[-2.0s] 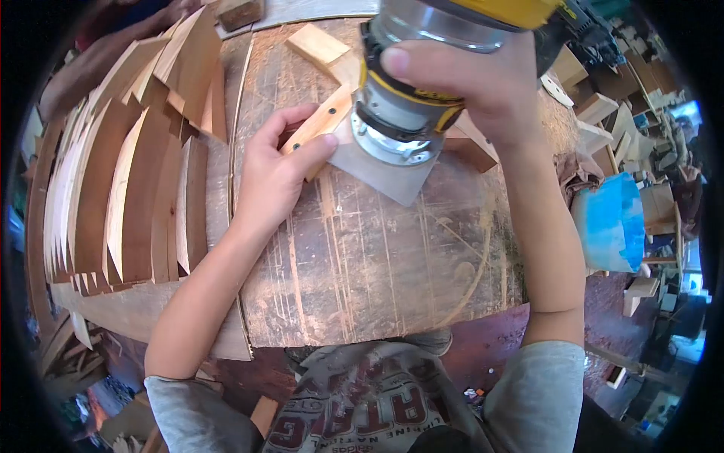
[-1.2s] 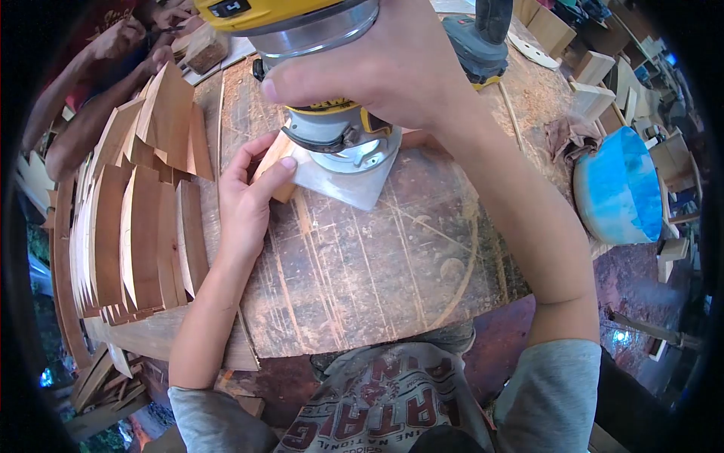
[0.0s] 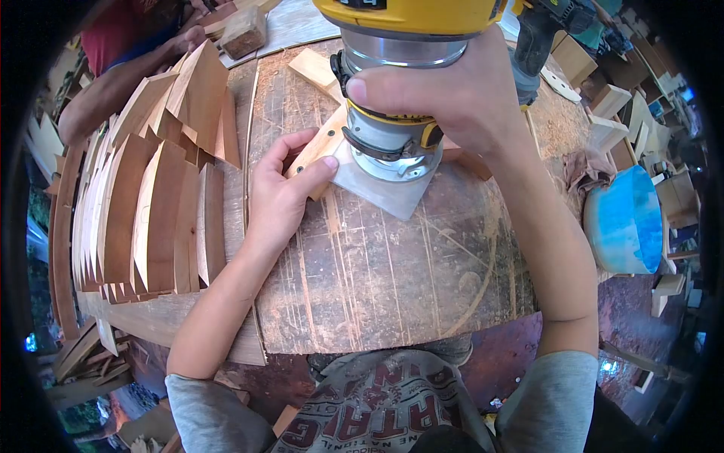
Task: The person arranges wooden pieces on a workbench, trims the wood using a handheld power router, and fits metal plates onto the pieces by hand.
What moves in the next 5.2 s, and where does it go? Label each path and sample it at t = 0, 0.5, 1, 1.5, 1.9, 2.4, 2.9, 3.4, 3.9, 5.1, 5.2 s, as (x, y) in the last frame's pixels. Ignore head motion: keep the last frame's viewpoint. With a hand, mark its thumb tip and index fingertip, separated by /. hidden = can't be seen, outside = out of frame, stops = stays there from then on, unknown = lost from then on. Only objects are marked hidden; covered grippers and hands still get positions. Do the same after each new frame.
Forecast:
yellow cordless trim router: (402, 74) (402, 71) (401, 73) (402, 77) (404, 79) (406, 80) (405, 82) (404, 83) (402, 85) (416, 107) (443, 87)
right hand: (342, 105)/(351, 14) (345, 109)/outside (347, 82)/(363, 12) (334, 117)/(347, 10) (342, 92)/outside (328, 109)/(368, 10) (312, 114)/outside (336, 131)/(356, 6) (350, 130)/(336, 26) (449, 124)/(422, 69) (493, 82)/(463, 50)

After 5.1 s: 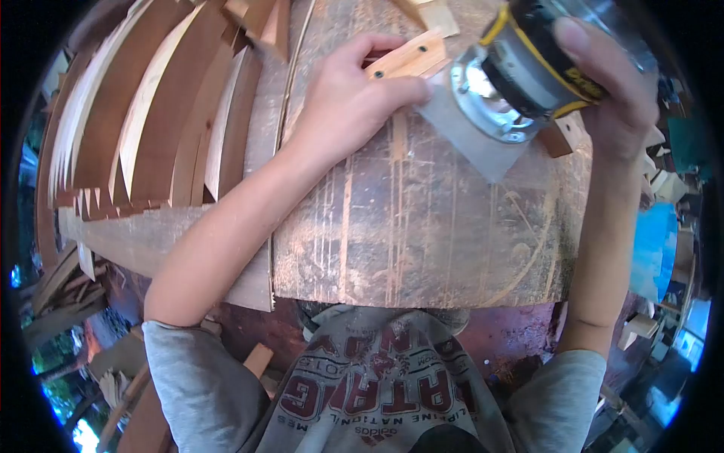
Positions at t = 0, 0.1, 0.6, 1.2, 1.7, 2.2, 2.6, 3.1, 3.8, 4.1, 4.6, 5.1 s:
yellow cordless trim router: (549, 62) (561, 58) (573, 56) (582, 55) (579, 7) outside outside outside (660, 245) (657, 255) (651, 265) (637, 270)
right hand: (578, 95)/(565, 34) (608, 78)/(588, 37) (608, 38)/(569, 16) (599, 33)/outside (545, 13)/outside (565, 5)/outside (563, 7)/outside (554, 9)/outside (643, 264)/(673, 211) (633, 270)/(662, 223) (630, 283)/(665, 237) (600, 318)/(631, 281)

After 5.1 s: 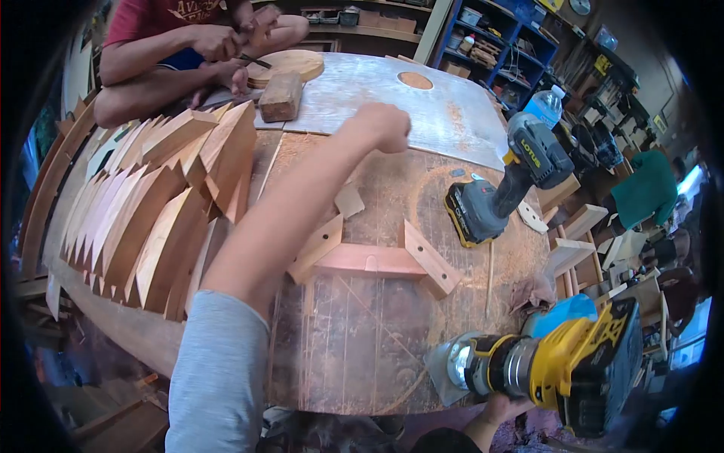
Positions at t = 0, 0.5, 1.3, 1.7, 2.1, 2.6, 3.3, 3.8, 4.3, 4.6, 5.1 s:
yellow cordless trim router: (537, 365) (536, 384) (536, 367) stops
small oval metal plate: (478, 178) (478, 178) (361, 363) (374, 352) (360, 375) (362, 370) (351, 335) (365, 277) stops
left hand: (397, 136)/(397, 135) (458, 174)/(450, 162) (347, 365)/(362, 354) (367, 346)/(376, 337) (373, 280)/(372, 269) (373, 267)/(370, 268) (336, 334)/(342, 337) (314, 315)/(328, 284) (318, 316)/(333, 271) stops
right hand: (497, 412)/(536, 375) (495, 406)/(532, 391) (365, 380)/(358, 370) (373, 369)/(367, 361) (358, 380)/(362, 376) (361, 377)/(368, 369) (355, 349)/(355, 334) (364, 296)/(363, 289) (366, 290)/(366, 278) (366, 290)/(367, 275) (369, 291)/(368, 266)

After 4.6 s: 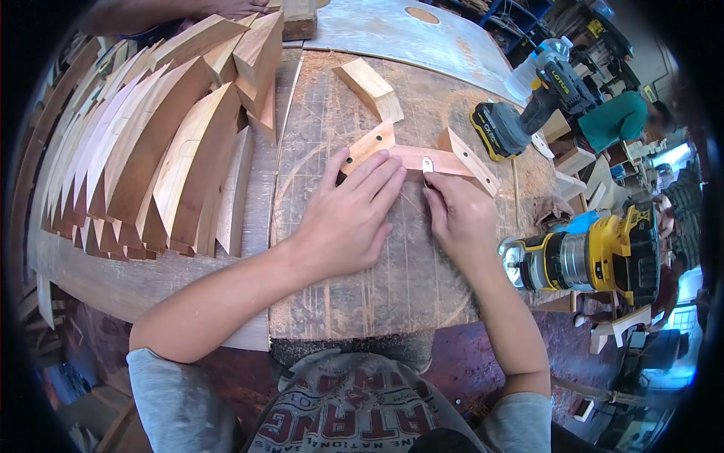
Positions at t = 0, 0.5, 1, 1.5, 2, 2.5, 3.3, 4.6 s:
pinkish beveled wood block: (424, 161) (424, 161) (424, 161) (424, 161) (424, 161) (432, 168) (469, 53) (457, 61)
small oval metal plate: (428, 169) (429, 171) (435, 171) (435, 171) (431, 169) (434, 178) (469, 49) (460, 131)
left hand: (381, 223)/(401, 168) (383, 225)/(403, 167) (396, 216)/(412, 162) (435, 196)/(436, 137) (432, 193)/(433, 142) (434, 190)/(436, 160) (462, 44)/(464, 42) (454, 128)/(446, 124)
right hand: (429, 189)/(431, 173) (431, 190)/(433, 164) (448, 308)/(453, 286) (453, 312)/(458, 295) (451, 311)/(456, 296) (456, 313)/(463, 300) (454, 314)/(460, 304) (461, 315)/(469, 301)

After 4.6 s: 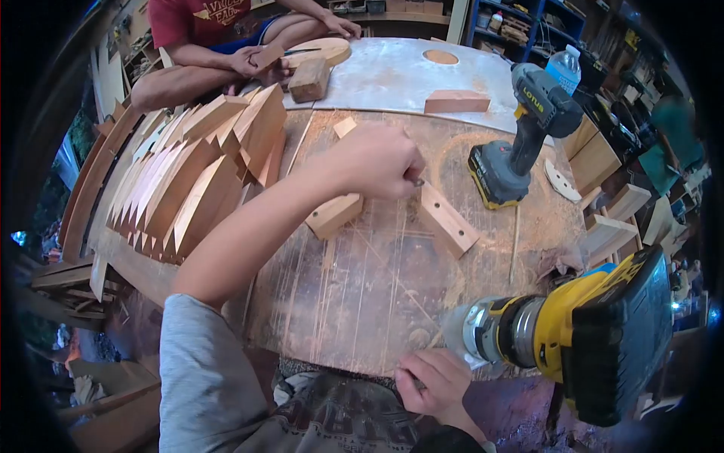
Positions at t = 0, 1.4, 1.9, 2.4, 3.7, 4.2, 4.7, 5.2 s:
pale beveled wood block: (346, 128) (390, 157) (347, 306) (363, 256) (395, 219) stops
small oval metal plate: (417, 181) (378, 285) stops
left hand: (405, 179)/(400, 176) (355, 155)/(364, 122) (337, 294)/(358, 276) (352, 260)/(376, 218) (374, 224)/(373, 197) (375, 228)/(375, 199) (383, 233)/(386, 200) (381, 220)/(385, 186)
right hand: (399, 368)/(401, 355) (405, 362)/(405, 359) (354, 345)/(351, 326) (356, 334)/(341, 322) (537, 380)/(589, 352) (520, 342)/(573, 303) (520, 348)/(571, 289) (518, 348)/(557, 281)

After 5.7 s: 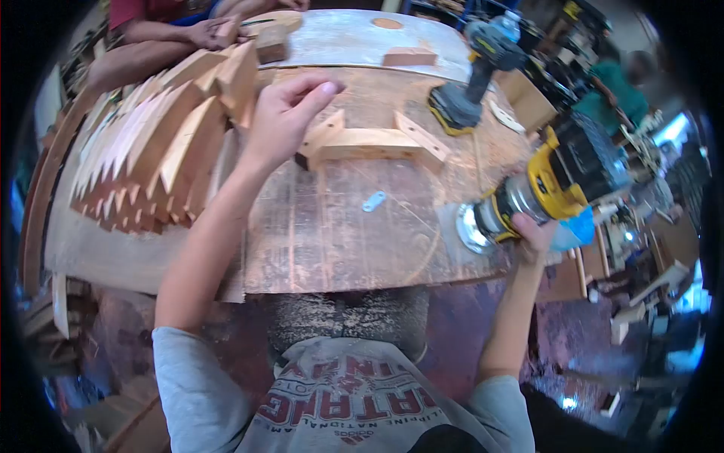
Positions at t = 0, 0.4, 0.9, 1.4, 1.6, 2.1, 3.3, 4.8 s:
yellow cordless trim router: (534, 190) (534, 191) (543, 183) (486, 69) (474, 58) (455, 54) (400, 70) (373, 78)
left hand: (330, 84)/(340, 83) (465, 163)/(462, 147) (532, 202)/(529, 161) (513, 86)/(474, 35) (505, 62)/outside (510, 34)/outside (339, 163)/(333, 110) (327, 151)/(315, 122)
right hand: (513, 213)/(536, 173) (496, 230)/(531, 181) (508, 203)/(522, 166) (448, 87)/(459, 58) (445, 53)/(452, 37) (445, 46)/(457, 36) (374, 84)/(398, 55) (363, 86)/(385, 61)

